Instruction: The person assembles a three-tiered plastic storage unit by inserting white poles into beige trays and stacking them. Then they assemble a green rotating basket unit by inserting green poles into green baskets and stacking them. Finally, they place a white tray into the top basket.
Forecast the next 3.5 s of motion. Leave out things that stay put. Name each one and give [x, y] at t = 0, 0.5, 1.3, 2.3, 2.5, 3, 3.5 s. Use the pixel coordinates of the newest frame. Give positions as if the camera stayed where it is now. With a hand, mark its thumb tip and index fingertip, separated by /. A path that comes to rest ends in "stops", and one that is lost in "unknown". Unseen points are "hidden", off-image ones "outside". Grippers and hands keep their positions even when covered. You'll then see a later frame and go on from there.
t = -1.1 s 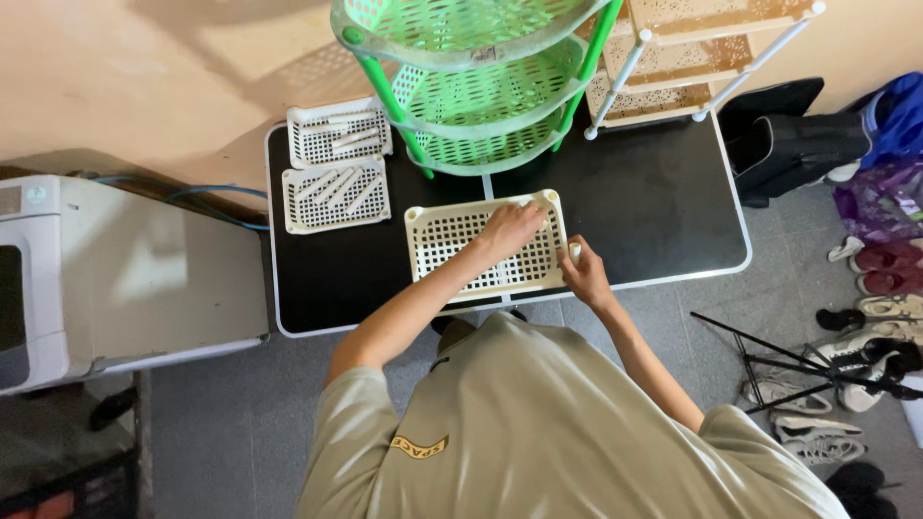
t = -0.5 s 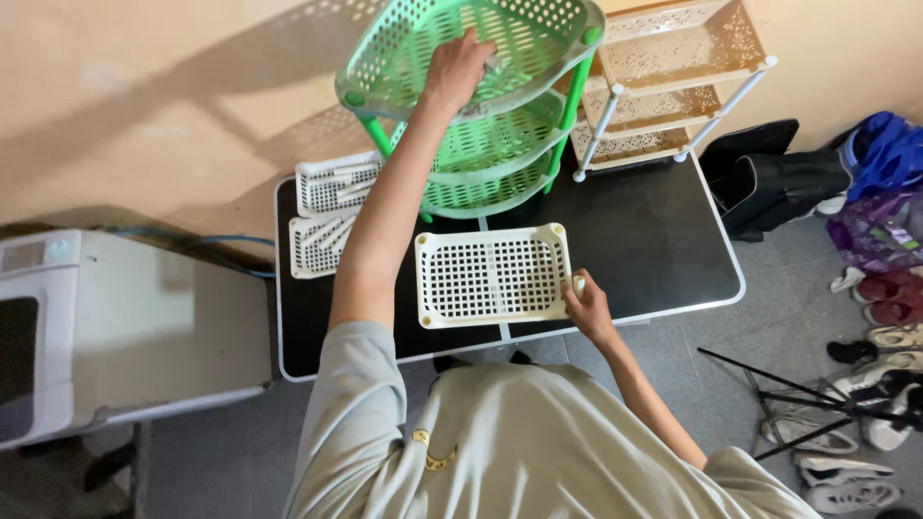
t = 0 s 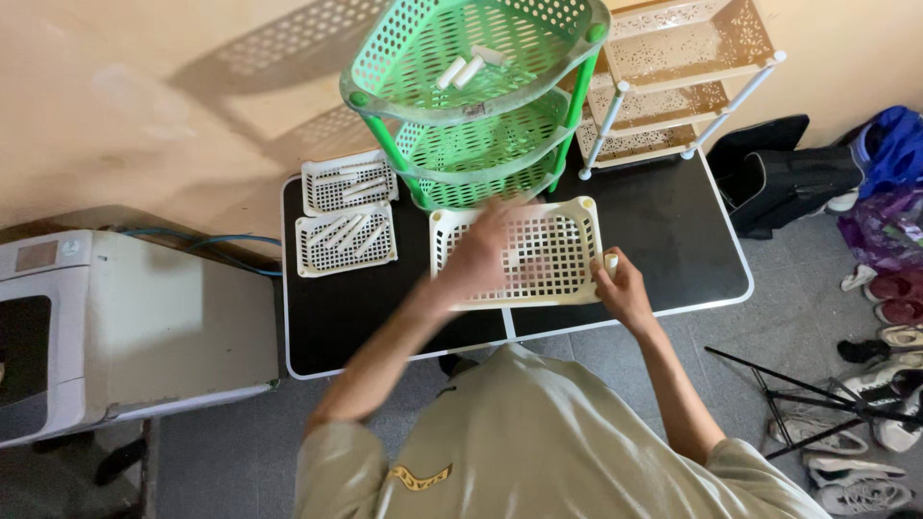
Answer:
beige perforated plastic tray: [516, 255] [489, 252] [440, 256] [449, 245] [443, 241] [448, 239] [451, 247]
short white plastic pole: [610, 264] [619, 251] [519, 249] [463, 264] [502, 275] [486, 268] [480, 257]
left hand: [539, 273]/[536, 211] [484, 275]/[477, 244] [442, 284]/[414, 239] [452, 294]/[431, 258] [446, 297]/[420, 260] [451, 295]/[431, 255] [452, 294]/[438, 253]
right hand: [592, 261]/[595, 268] [617, 236]/[609, 232] [527, 261]/[538, 238] [464, 284]/[478, 263] [489, 290]/[510, 277] [483, 281]/[506, 255] [472, 266]/[476, 248]

